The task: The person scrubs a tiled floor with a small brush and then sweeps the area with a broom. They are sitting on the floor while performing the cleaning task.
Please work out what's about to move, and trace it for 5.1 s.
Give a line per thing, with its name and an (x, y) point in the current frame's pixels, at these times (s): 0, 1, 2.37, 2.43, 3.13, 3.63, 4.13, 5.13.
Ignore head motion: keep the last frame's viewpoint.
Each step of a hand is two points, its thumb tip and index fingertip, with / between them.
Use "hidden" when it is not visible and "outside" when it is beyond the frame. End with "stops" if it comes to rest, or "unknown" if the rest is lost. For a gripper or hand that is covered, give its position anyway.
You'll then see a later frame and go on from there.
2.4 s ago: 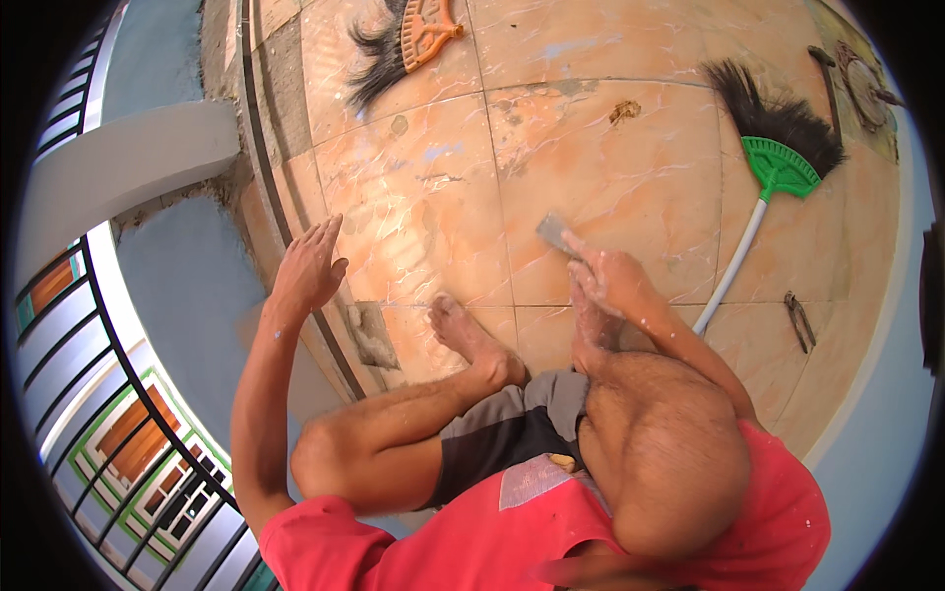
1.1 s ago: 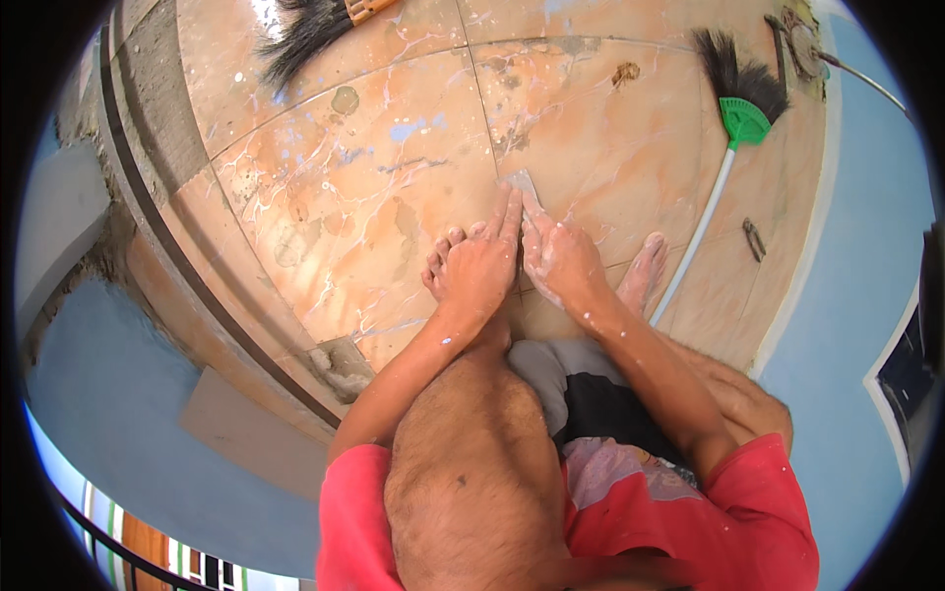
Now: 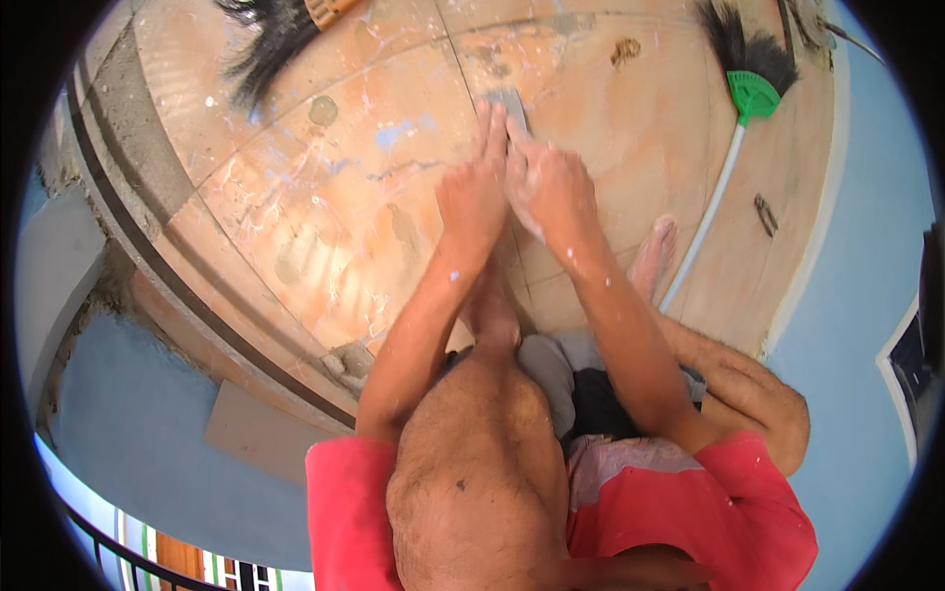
small metal scraper: (509, 111) (491, 71) (510, 79) (509, 81) (532, 88) (549, 85) (548, 78) (520, 153)
left hand: (498, 163)/(495, 115) (481, 121)/(481, 70) (491, 136)/(491, 89) (493, 136)/(493, 90) (509, 137)/(518, 80) (518, 127)/(532, 76) (515, 127)/(532, 72) (500, 211)/(503, 157)
right hand: (514, 152)/(511, 125) (498, 120)/(493, 96) (512, 135)/(512, 111) (513, 135)/(514, 110) (530, 124)/(529, 105) (541, 127)/(544, 102) (546, 123)/(545, 96) (527, 205)/(523, 172)

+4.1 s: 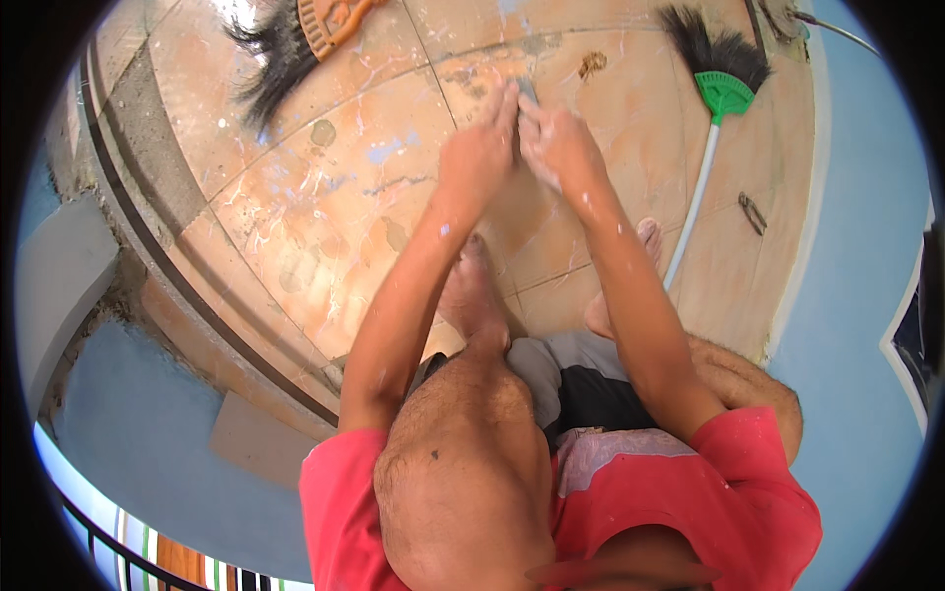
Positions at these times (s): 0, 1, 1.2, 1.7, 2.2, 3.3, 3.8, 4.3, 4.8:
small metal scraper: (526, 93) (504, 165) (502, 160) (520, 149) (508, 157) (539, 75) (551, 108) (578, 57) (608, 117)
left hand: (498, 141)/(510, 89) (488, 220)/(489, 169) (481, 219)/(487, 166) (503, 214)/(510, 156) (487, 211)/(491, 159) (505, 127)/(523, 84) (518, 140)/(535, 96) (537, 101)/(559, 57) (576, 150)/(592, 112)
right hand: (525, 135)/(525, 110) (512, 214)/(507, 183) (508, 211)/(503, 181) (541, 179)/(527, 156) (514, 188)/(505, 157) (531, 111)/(534, 102) (543, 130)/(550, 117) (564, 85)/(570, 86) (600, 136)/(602, 131)

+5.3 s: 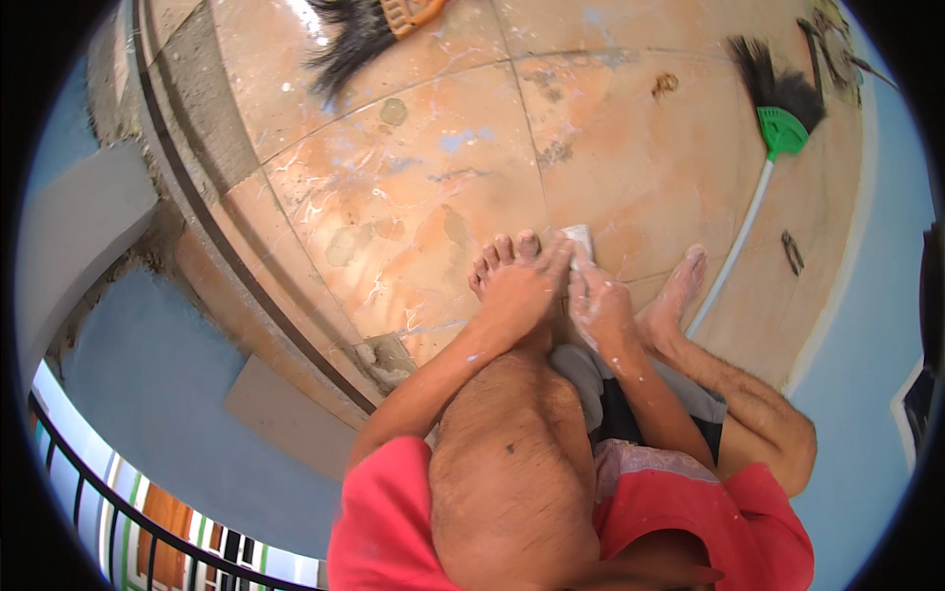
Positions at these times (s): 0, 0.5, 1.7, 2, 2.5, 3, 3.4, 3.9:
small metal scraper: (580, 244) (536, 215) (570, 199) (569, 213) (579, 221) (597, 183) (601, 232) (613, 238)
left hand: (542, 279)/(563, 240) (503, 278)/(525, 228) (532, 265)/(553, 210) (527, 269)/(550, 217) (539, 271)/(565, 221) (550, 243)/(583, 195) (552, 280)/(588, 238) (565, 276)/(601, 235)
right hand: (575, 275)/(580, 242) (540, 254)/(540, 226) (565, 239)/(571, 208) (563, 247)/(569, 214) (573, 253)/(579, 222) (589, 220)/(596, 193) (591, 264)/(599, 242) (603, 256)/(611, 235)

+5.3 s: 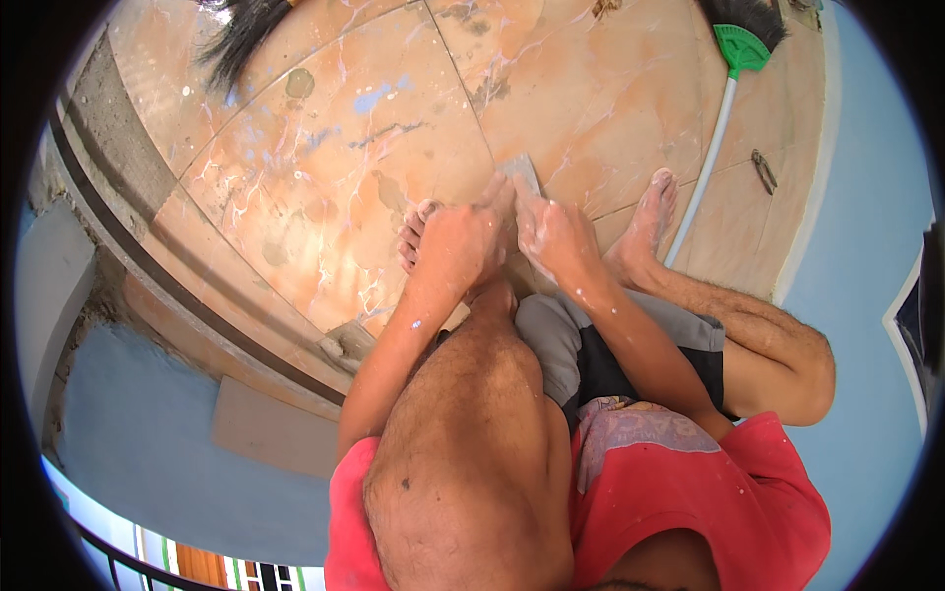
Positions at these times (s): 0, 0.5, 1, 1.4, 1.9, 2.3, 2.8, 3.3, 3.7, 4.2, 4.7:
small metal scraper: (521, 176) (524, 160) (522, 149) (514, 105) (520, 170) (486, 153) (480, 169) (471, 150) (469, 145) (467, 99) (490, 133)
left hand: (489, 227)/(500, 173) (493, 229)/(507, 172) (491, 222)/(508, 166) (479, 187)/(499, 129) (480, 221)/(494, 180) (460, 209)/(471, 166) (452, 211)/(460, 166) (453, 207)/(455, 159) (454, 198)/(453, 147) (452, 178)/(453, 122) (462, 190)/(468, 133)
right hand: (522, 210)/(521, 169) (522, 200)/(519, 160) (524, 195)/(521, 158) (519, 155)/(515, 122) (521, 201)/(514, 179) (490, 193)/(486, 156) (478, 202)/(474, 163) (473, 189)/(469, 153) (472, 174)/(470, 146) (472, 150)/(465, 111) (490, 161)/(487, 134)

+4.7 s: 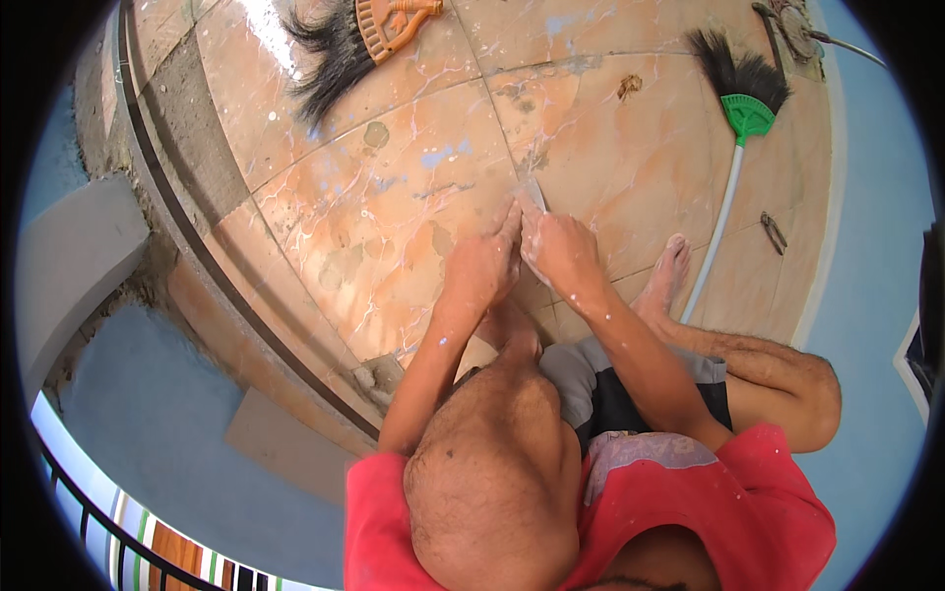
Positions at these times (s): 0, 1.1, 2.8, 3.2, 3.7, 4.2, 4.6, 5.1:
small metal scraper: (530, 198) (483, 104) (504, 202) (468, 128) (443, 123) (459, 171) (483, 202) (436, 142)
left hand: (503, 246)/(511, 197) (469, 176)/(471, 118) (485, 261)/(487, 202) (454, 199)/(453, 145) (444, 196)/(436, 132) (461, 247)/(445, 188) (472, 267)/(460, 205) (441, 226)/(420, 165)
right hand: (528, 222)/(527, 199) (486, 142)/(489, 131) (505, 226)/(502, 197) (474, 167)/(473, 146) (456, 165)/(457, 144) (465, 211)/(462, 181) (483, 233)/(480, 207) (438, 184)/(438, 168)

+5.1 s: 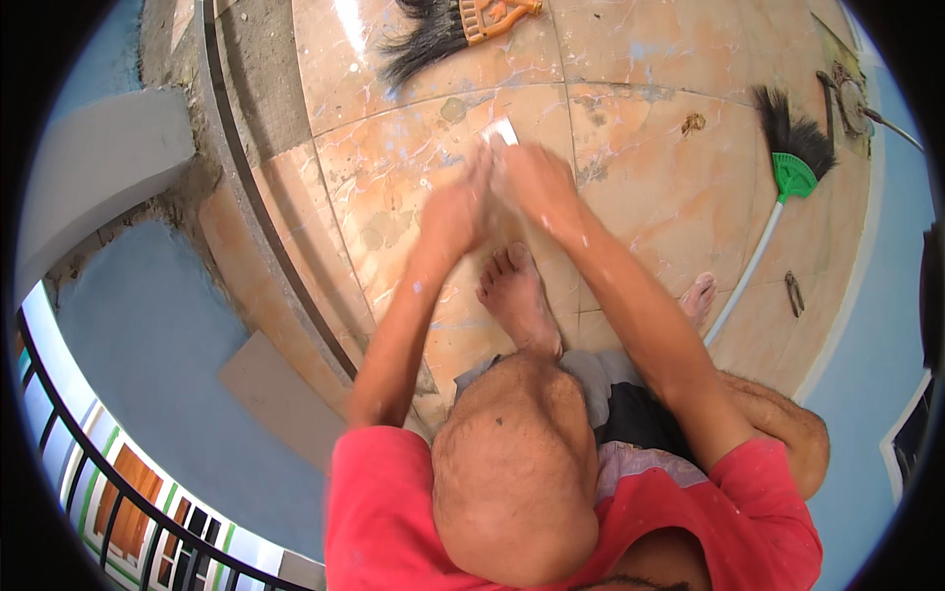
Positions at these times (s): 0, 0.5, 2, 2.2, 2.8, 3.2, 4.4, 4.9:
small metal scraper: (502, 134) (468, 130) (459, 177) (424, 112) (472, 145) (462, 100) (519, 150) (526, 136)
left hand: (489, 215)/(482, 152) (464, 205)/(451, 147) (467, 241)/(441, 186) (440, 188)/(421, 134) (470, 218)/(458, 155) (463, 179)/(451, 117) (510, 218)/(507, 157) (514, 200)/(510, 145)
right hand: (497, 173)/(499, 159) (469, 172)/(473, 165) (457, 206)/(456, 190) (432, 152)/(439, 148) (470, 175)/(472, 160) (464, 138)/(468, 129) (519, 174)/(521, 160) (526, 168)/(525, 148)

